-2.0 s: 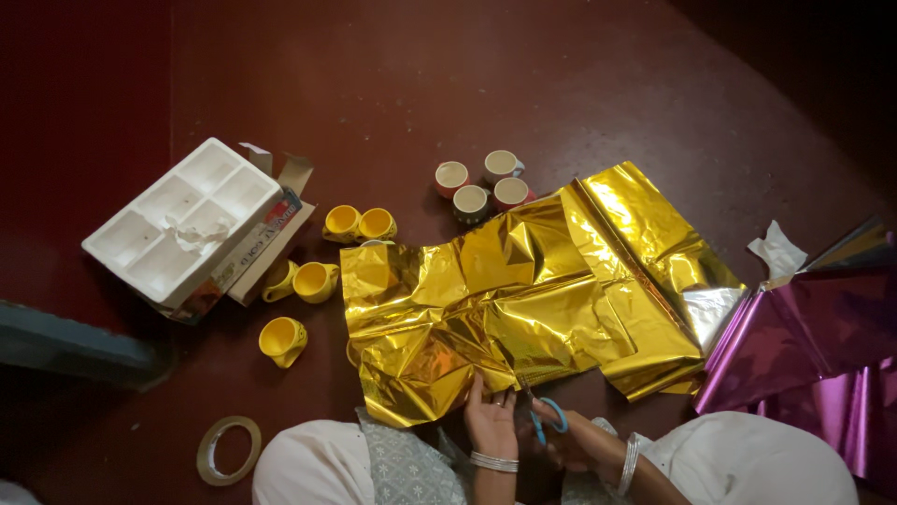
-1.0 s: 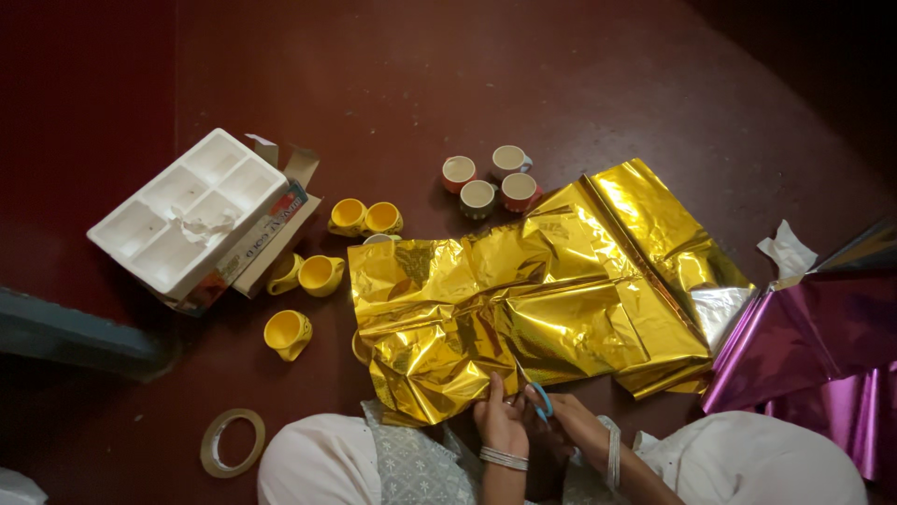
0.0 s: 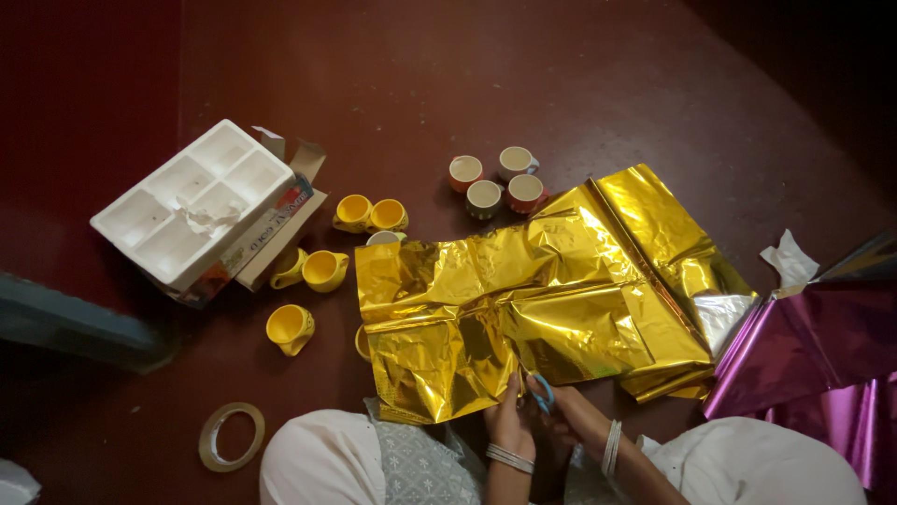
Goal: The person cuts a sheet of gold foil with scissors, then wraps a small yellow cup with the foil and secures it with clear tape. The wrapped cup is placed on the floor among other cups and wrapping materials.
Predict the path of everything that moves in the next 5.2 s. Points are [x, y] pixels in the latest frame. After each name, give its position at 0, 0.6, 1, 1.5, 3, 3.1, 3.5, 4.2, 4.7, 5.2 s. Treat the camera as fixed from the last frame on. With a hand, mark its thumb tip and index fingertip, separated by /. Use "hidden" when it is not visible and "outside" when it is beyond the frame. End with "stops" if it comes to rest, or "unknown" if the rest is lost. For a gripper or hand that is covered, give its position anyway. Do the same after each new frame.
blue-handled scissors: [535, 386] [533, 384] [536, 396] [532, 390] [526, 374] [525, 373] [524, 370] [520, 364] [516, 361] [514, 352]
left hand: [513, 379]/[510, 372] [518, 376]/[520, 374] [511, 374]/[510, 369] [483, 385]/[507, 379] [495, 384]/[506, 375] [495, 384]/[504, 375] stops
right hand: [537, 379]/[540, 413] [532, 374]/[539, 408] [542, 384]/[548, 424] [537, 379]/[531, 410] [526, 370]/[530, 401] [525, 364]/[535, 396] [524, 362]/[532, 394] [515, 357]/[524, 387] [510, 350]/[524, 384] [508, 343]/[524, 379]

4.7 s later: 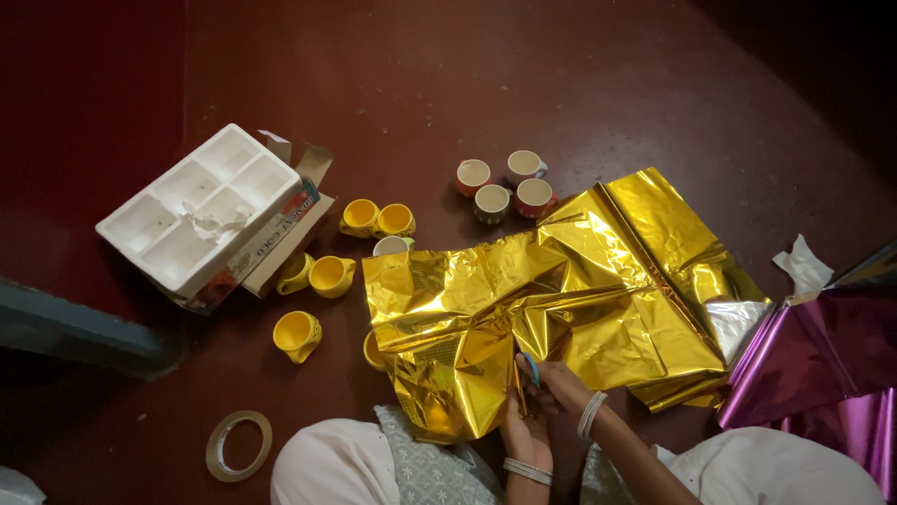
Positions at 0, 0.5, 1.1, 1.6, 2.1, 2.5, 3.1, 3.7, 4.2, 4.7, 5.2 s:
blue-handled scissors: [527, 365] [524, 356] [522, 348] [523, 339] [521, 330] [521, 322] [526, 316] [529, 306] [528, 305] [527, 297] [524, 291]
large gold foil sheet: [535, 311] [537, 311] [537, 312] [544, 315] [545, 316] [549, 318] [553, 324] [559, 325] stops
left hand: [508, 387]/[522, 376] [511, 390]/[524, 379] [512, 398]/[522, 384] [514, 398]/[526, 385] [514, 398]/[519, 385] [517, 399]/[522, 388] [519, 399]/[525, 390] [527, 402]/[535, 395] [527, 404]/[540, 405] stops
right hand: [521, 354]/[535, 388] [519, 347]/[535, 384] [517, 340]/[525, 370] [519, 330]/[531, 363] [516, 319]/[526, 352] [520, 307]/[529, 341] [519, 301]/[531, 333] [522, 295]/[537, 324] [523, 294]/[534, 321] [524, 287]/[530, 317] [518, 281]/[522, 307]

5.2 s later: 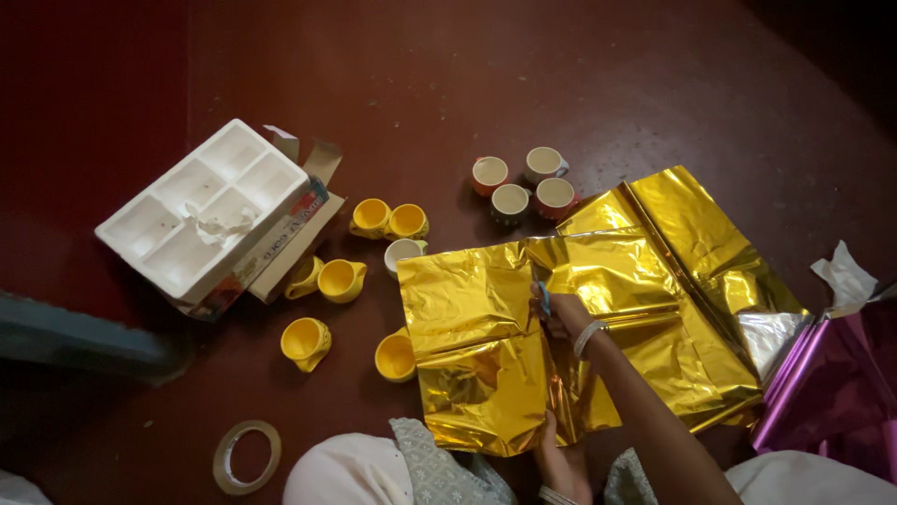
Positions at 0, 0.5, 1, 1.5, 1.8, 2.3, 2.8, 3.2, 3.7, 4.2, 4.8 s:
blue-handled scissors: [541, 295] [541, 284] [542, 278] [537, 274] [538, 271] [639, 263] [707, 313] stops
large gold foil sheet: [582, 332] [584, 330] [588, 333] [590, 332] [600, 334] [661, 332] stops
small gold foil piece with silver back: hidden hidden hidden hidden hidden [477, 355] [491, 381] [483, 382] [547, 354] [539, 367] [541, 361]
small yellow cup: [397, 356] [397, 356] [397, 356] [397, 356] [397, 356] [397, 356] [397, 356] [402, 356] [407, 355] [443, 344] [514, 376]
left hand: [547, 415]/[552, 406] [547, 414]/[552, 405] [541, 415]/[550, 411] [540, 420]/[551, 414] [541, 422]/[554, 416] [536, 421]/[551, 417] [544, 424]/[542, 455] [413, 352]/[430, 372] [428, 379]/[393, 331] [467, 366]/[427, 327] [523, 405]/[508, 350]
right hand: [534, 283]/[537, 310] [532, 276]/[545, 303] [534, 268]/[543, 293] [530, 266]/[543, 290] [531, 261]/[543, 287] [616, 272]/[631, 274] [597, 381]/[596, 315] [539, 359]/[531, 342] [590, 333]/[602, 347] [601, 338]/[612, 368] [612, 339]/[614, 344]

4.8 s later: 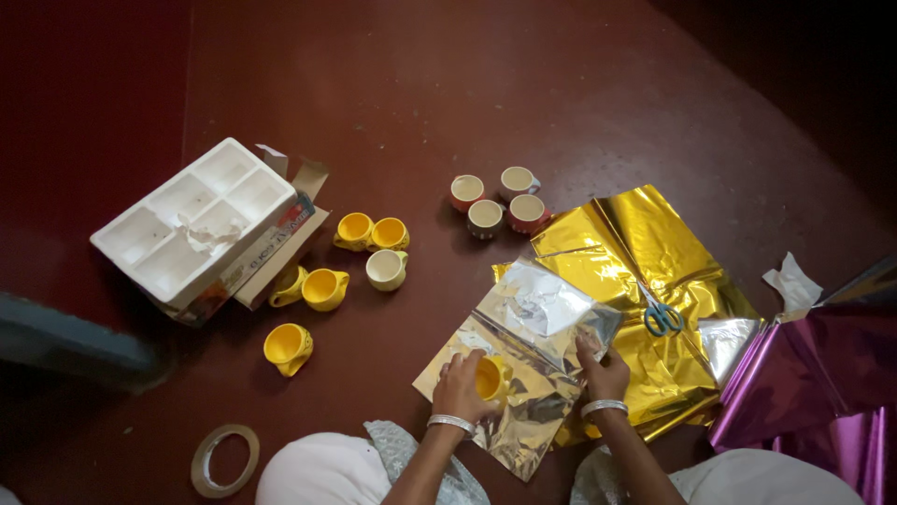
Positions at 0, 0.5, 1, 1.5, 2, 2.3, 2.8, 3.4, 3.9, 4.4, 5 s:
small gold foil piece with silver back: [516, 365] [515, 366] [510, 371] [518, 366] [531, 366] [533, 363] [538, 363] [536, 363] [537, 365] [517, 353] [513, 338]
small yellow cup: [489, 377] [484, 376] [484, 374] [483, 372] [494, 365] [499, 362] [504, 363] [501, 363] [502, 364] stops
left hand: [497, 405]/[483, 353] [490, 411]/[468, 344] [444, 386]/[414, 366] [454, 367]/[437, 349] [463, 357]/[450, 342] [497, 369]/[492, 350] [485, 381]/[494, 332] [479, 349]/[461, 330] [483, 360]/[482, 348] [486, 358]/[475, 339] [493, 359]/[469, 346]
right hand: [580, 342]/[583, 347] [560, 363]/[587, 348] [495, 402]/[492, 377] [512, 395]/[502, 380] [519, 397]/[511, 375] [512, 392]/[508, 368] [516, 412]/[519, 374] [516, 393]/[525, 361] [553, 384]/[573, 362] [516, 388]/[521, 364] [516, 370]/[533, 341]

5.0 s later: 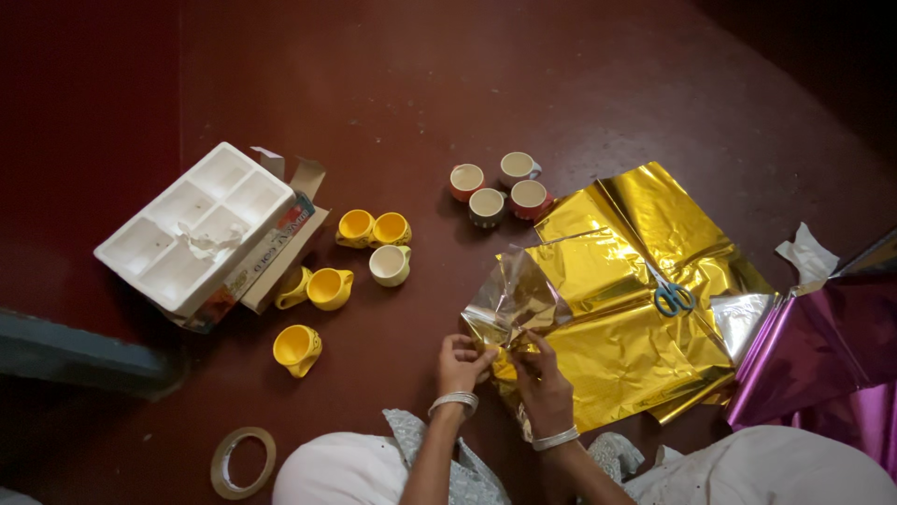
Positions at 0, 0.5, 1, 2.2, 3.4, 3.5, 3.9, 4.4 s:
small gold foil piece with silver back: [513, 330] [510, 329] [512, 350] stops
small yellow cup: [502, 363] [505, 365] [507, 367] [510, 347] hidden hidden hidden hidden
left hand: [494, 352]/[470, 340] [472, 347]/[447, 322] [466, 334]/[460, 325] [493, 384]/[479, 383] [504, 343]/[503, 339] [508, 343]/[505, 338] [517, 348]/[505, 326] [507, 329]/[499, 323]
right hand: [516, 363]/[532, 333] [524, 360]/[537, 341] [561, 346]/[586, 330] [486, 358]/[530, 321] [518, 338]/[535, 310] [513, 335]/[530, 303] [532, 341]/[530, 291] [512, 459]/[476, 453]

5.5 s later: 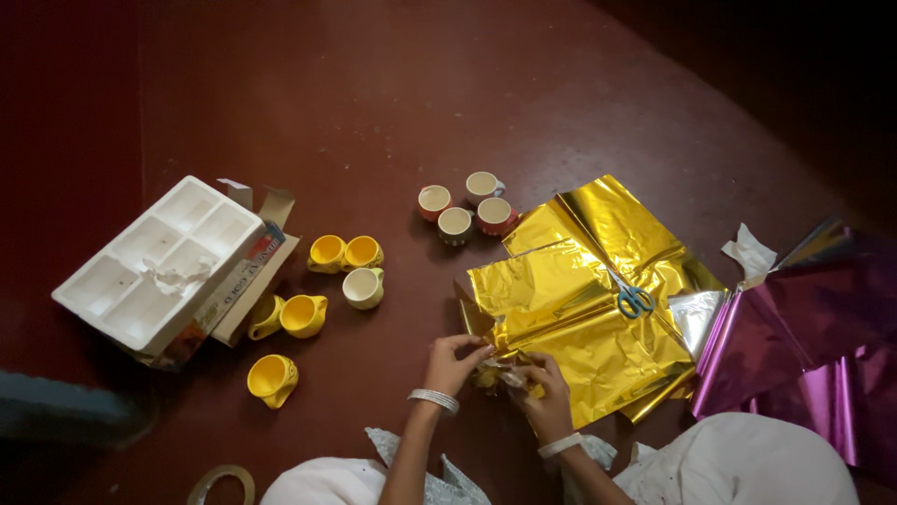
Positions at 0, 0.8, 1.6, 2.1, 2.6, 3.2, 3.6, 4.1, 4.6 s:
small gold foil piece with silver back: [493, 359] [492, 358] [488, 359] [484, 367] [476, 374] [451, 362] [461, 361] [462, 357] [475, 364]
left hand: [488, 349]/[483, 342] [465, 391]/[451, 343] [495, 385]/[485, 351] [491, 379]/[467, 339] [485, 383]/[475, 347] [439, 337]/[454, 336] [456, 339]/[464, 339] [462, 343]/[454, 332] [476, 347]/[468, 341]
right hand: [511, 386]/[517, 369] [498, 382]/[501, 363] [524, 344]/[520, 322] [490, 352]/[488, 342] [480, 366]/[477, 341] [466, 400]/[475, 336] [470, 394]/[476, 337] [473, 373]/[474, 330] [493, 361]/[485, 345]

